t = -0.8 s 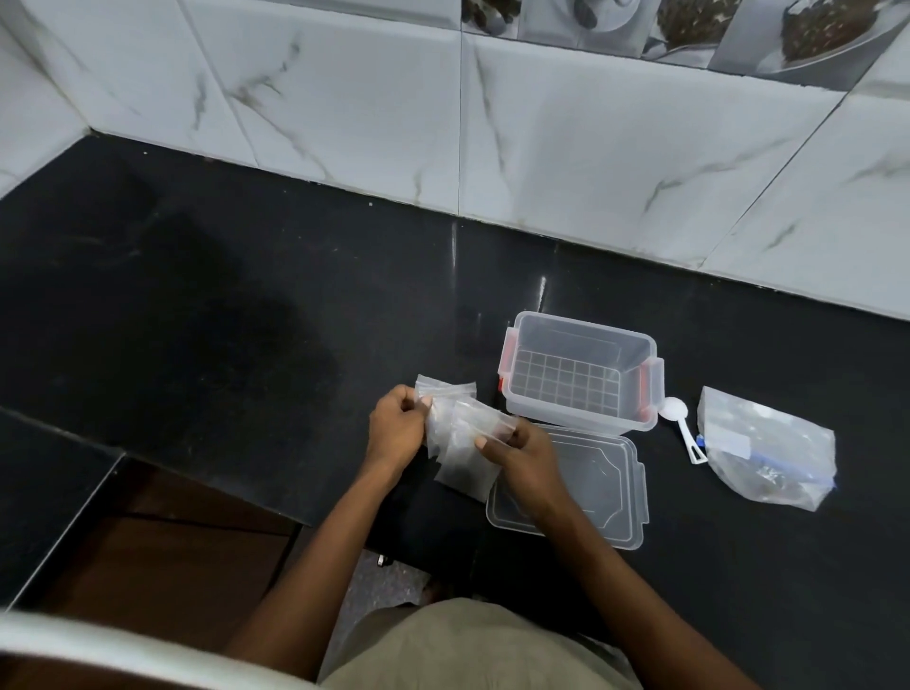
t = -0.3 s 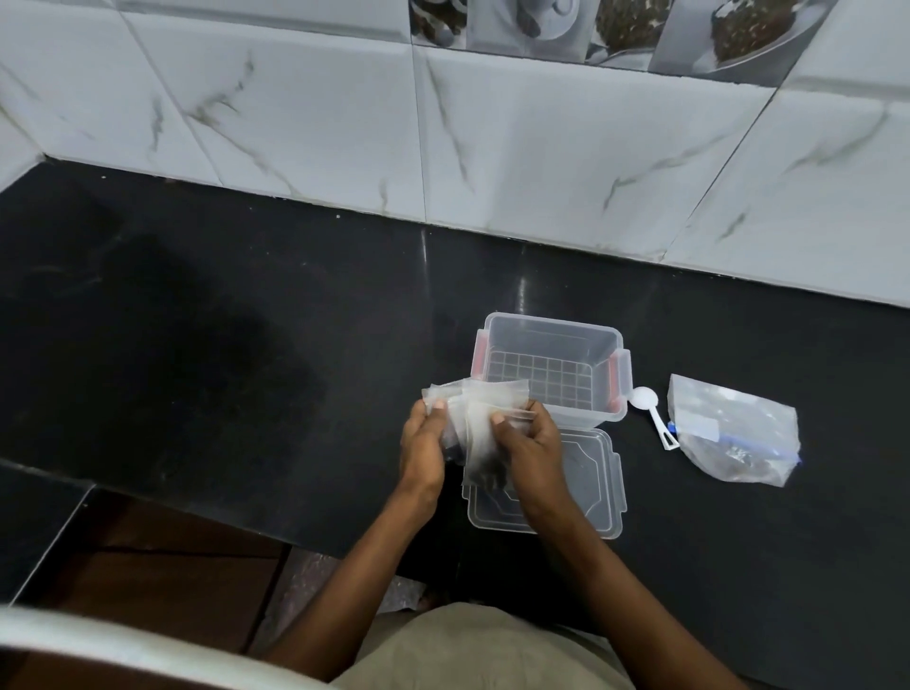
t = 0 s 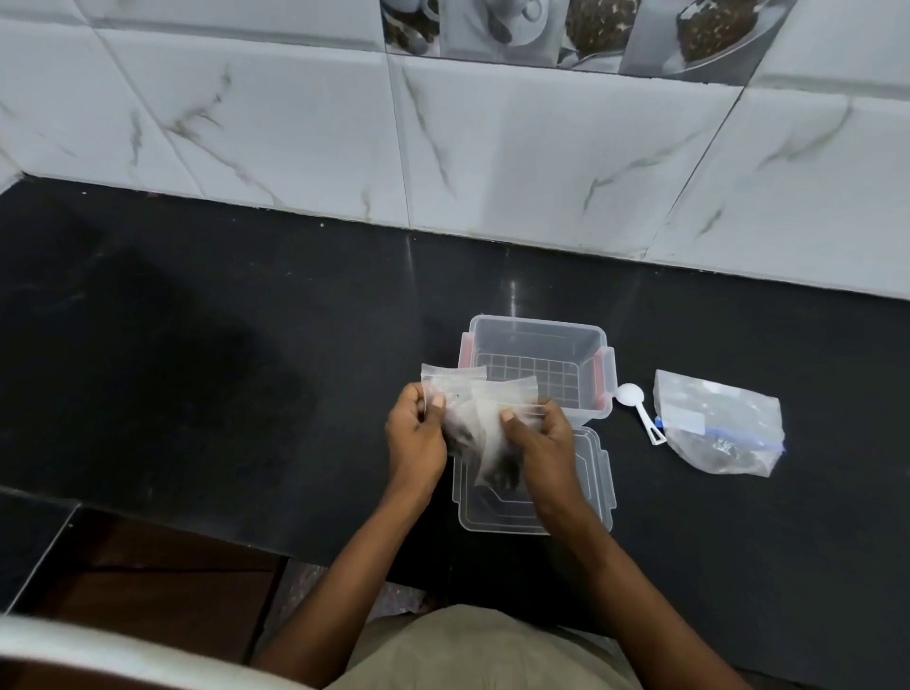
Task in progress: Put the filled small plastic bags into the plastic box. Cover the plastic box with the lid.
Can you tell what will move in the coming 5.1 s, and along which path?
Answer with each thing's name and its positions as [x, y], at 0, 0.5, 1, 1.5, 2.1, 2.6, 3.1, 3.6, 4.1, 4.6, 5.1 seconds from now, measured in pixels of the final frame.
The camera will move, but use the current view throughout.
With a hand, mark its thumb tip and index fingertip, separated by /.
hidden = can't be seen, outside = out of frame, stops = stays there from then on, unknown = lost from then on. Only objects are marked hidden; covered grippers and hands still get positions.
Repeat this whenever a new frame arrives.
bunch of small filled plastic bags: [482, 421] [544, 361] [534, 369] [534, 363] [535, 367] [534, 365] [531, 364] [535, 375] stops
clear plastic lid: [533, 481] [533, 481] [533, 481] [533, 481] [533, 481] [533, 481] [533, 481] [533, 481] [544, 493] [571, 465] [558, 366]
left hand: [438, 392]/[443, 402] [491, 349]/[496, 331] [505, 345]/[490, 349] [520, 373]/[497, 341] [516, 382]/[523, 383] [522, 381]/[519, 384] [518, 386]/[514, 389] [471, 408]/[464, 392] [471, 467]/[475, 465] [477, 451]/[476, 447] [467, 355]/[468, 338]
right hand: [504, 414]/[512, 404] [584, 341]/[582, 348] [551, 364]/[549, 366] [549, 362]/[560, 353] [543, 380]/[543, 373] [539, 373]/[550, 359] [539, 382]/[544, 377] [585, 450]/[589, 438] [594, 476]/[622, 471] [674, 451]/[651, 458] [648, 386]/[670, 364]

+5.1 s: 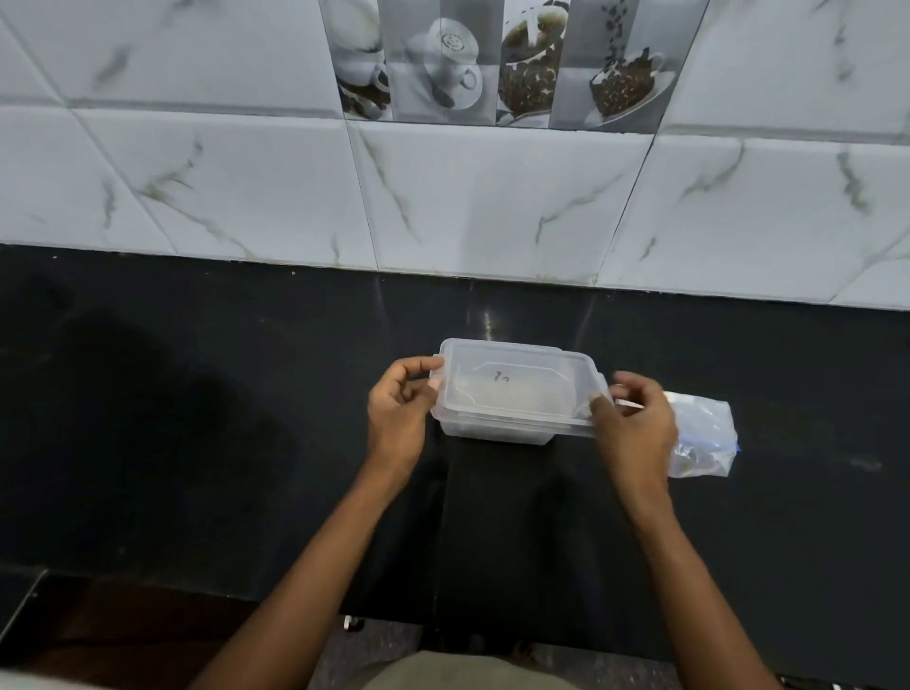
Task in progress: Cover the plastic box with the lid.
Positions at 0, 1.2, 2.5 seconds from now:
left hand: [435, 381]/[434, 366] [429, 387]/[433, 380] [449, 396]/[439, 378]
right hand: [602, 397]/[619, 376] [567, 377]/[565, 384] [611, 383]/[604, 406]

